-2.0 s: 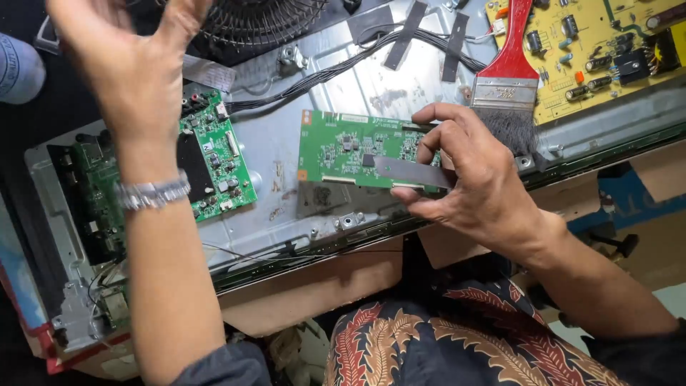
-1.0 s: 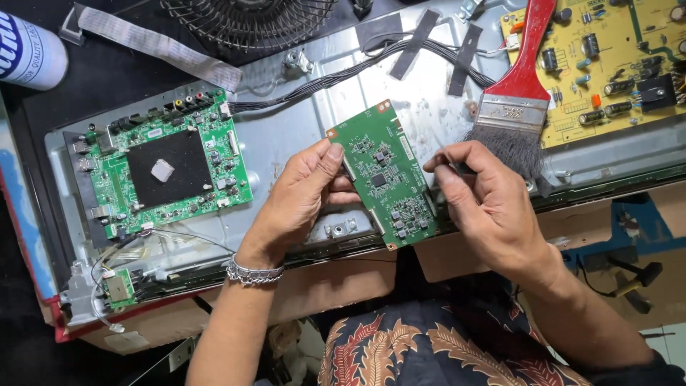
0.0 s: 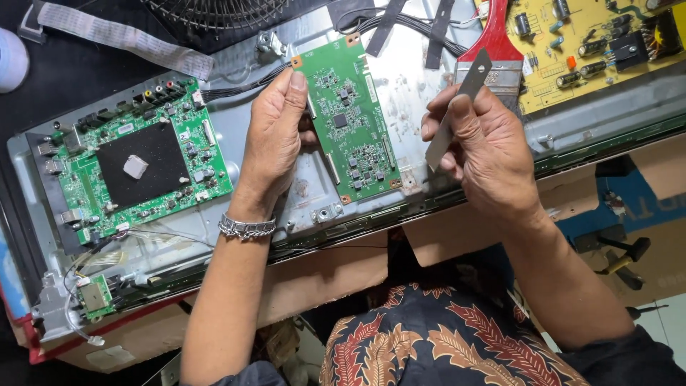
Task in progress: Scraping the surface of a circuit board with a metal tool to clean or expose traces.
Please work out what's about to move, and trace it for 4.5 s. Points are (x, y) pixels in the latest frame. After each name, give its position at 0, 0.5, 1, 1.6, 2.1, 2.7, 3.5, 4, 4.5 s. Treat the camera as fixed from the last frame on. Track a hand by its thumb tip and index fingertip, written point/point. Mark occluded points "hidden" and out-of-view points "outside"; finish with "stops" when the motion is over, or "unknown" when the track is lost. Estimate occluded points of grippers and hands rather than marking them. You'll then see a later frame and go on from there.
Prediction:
small green circuit board: (347, 118) (346, 121) (344, 126) (352, 130) (342, 117) (367, 149) (379, 175) (380, 193) (379, 193)
metal cutter blade: (458, 110) (470, 111) (461, 114) (368, 69) (405, 59) (428, 140) (436, 171) (437, 154) (387, 126)
left hand: (304, 74)/(312, 100) (306, 76)/(318, 97) (306, 80)/(298, 115) (308, 79)/(320, 108) (296, 77)/(311, 83) (290, 124)/(281, 89) (410, 261)/(347, 185) (367, 234)/(379, 219) (370, 227)/(378, 217)
right hand: (461, 99)/(433, 107) (452, 105)/(442, 104) (439, 115)/(433, 112) (338, 77)/(335, 68) (366, 71)/(362, 64) (397, 155)/(389, 144) (410, 187)/(408, 173) (397, 170)/(396, 153) (361, 140)/(362, 138)

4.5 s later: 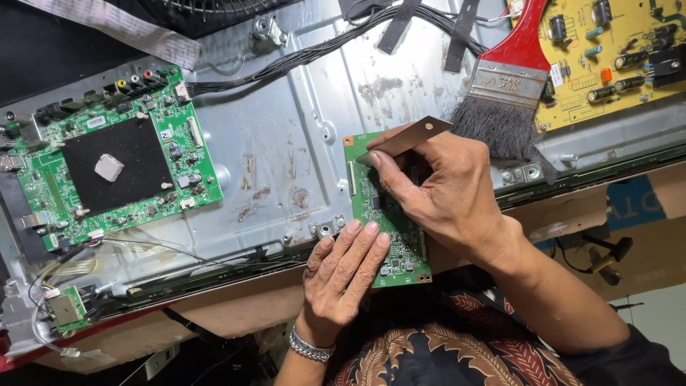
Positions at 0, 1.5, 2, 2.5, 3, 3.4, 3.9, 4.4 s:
metal cutter blade: (404, 140) (405, 146) (405, 149) (405, 149) (406, 151) (403, 152) stops
right hand: (373, 156)/(374, 152) (372, 157)/(373, 160) (371, 160)/(371, 162) (371, 161)/(371, 161) (372, 165)/(372, 165) (373, 169)/(372, 166) stops

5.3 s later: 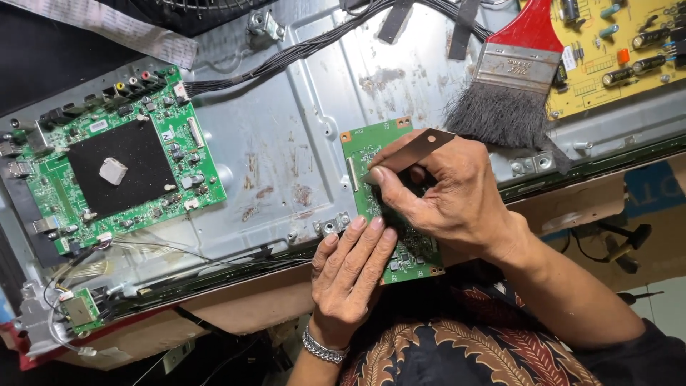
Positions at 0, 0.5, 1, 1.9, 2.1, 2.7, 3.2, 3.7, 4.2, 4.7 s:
metal cutter blade: (408, 153) (408, 150) (402, 148) (400, 140) (402, 140) (400, 141) (399, 138) (401, 144) (402, 149) (404, 151)
right hand: (374, 172)/(374, 169) (374, 169)/(376, 171) (367, 167)/(369, 172) (369, 154)/(369, 158) (369, 157)/(368, 160) (369, 158)/(373, 165) (369, 155)/(374, 167) (371, 163)/(375, 171) (372, 167)/(374, 176) (372, 170)/(376, 177)

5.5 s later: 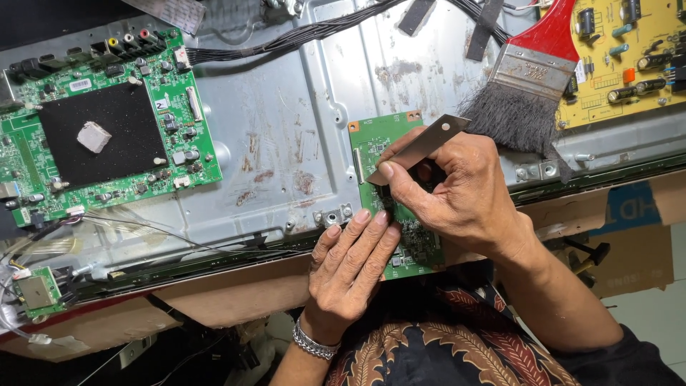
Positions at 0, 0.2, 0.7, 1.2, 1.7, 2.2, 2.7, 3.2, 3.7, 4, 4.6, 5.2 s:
small green circuit board: (396, 195) (395, 195) (463, 290) (371, 245) (286, 169) (289, 133) (301, 123) stops
metal cutter blade: (418, 149) (417, 153) (579, 184) (497, 156) (486, 195) (408, 128) (384, 110) stops
left hand: (381, 247)/(396, 228) (381, 245)/(396, 228) (428, 345)/(437, 339) (338, 311)/(325, 254) (215, 123)/(228, 61) (225, 47)/(279, 24) (249, 40)/(289, 17) (259, 37)/(293, 19) stops
right hand: (384, 163)/(381, 169) (384, 166)/(380, 169) (593, 195)/(590, 187) (459, 167)/(448, 167) (437, 210)/(424, 204) (369, 153)/(366, 153) (354, 135)/(356, 142) (354, 136)/(358, 147) (352, 136)/(357, 150) (354, 136)/(366, 155) (351, 135)/(360, 152) (352, 134)/(356, 145)

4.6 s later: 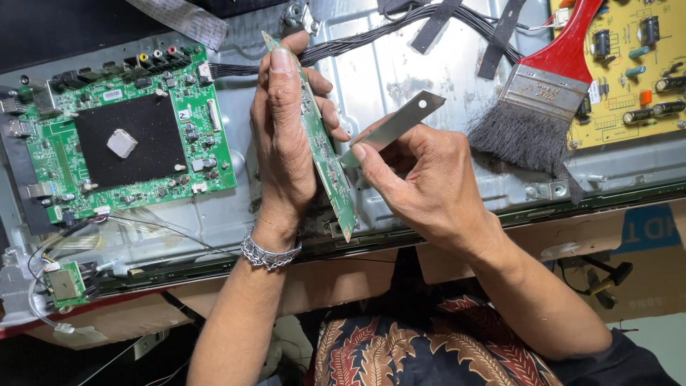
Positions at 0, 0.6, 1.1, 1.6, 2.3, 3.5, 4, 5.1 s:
right hand: (360, 151)/(369, 167) (361, 150)/(365, 161) (363, 149)/(357, 152) (360, 150)/(363, 161) (363, 154)/(371, 165) (363, 153)/(372, 167) (362, 150)/(366, 160) (364, 151)/(371, 165)

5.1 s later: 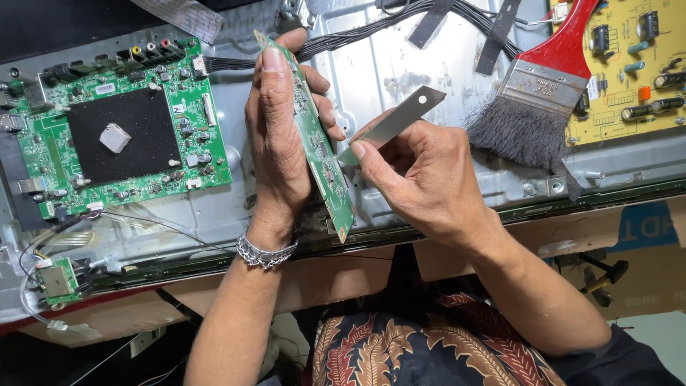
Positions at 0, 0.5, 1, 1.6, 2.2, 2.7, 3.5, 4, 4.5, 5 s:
metal cutter blade: (391, 124) (392, 130) (391, 131) (391, 134) (389, 133) (388, 132) (388, 130) (388, 128) (389, 134) (391, 139)
right hand: (360, 147)/(367, 161) (360, 156)/(378, 173) (360, 158)/(372, 173) (359, 156)/(368, 172) (360, 161)/(369, 175) (361, 158)/(373, 174) (361, 156)/(380, 174) (361, 153)/(372, 171) (362, 160)/(372, 175) (362, 164)/(373, 180)

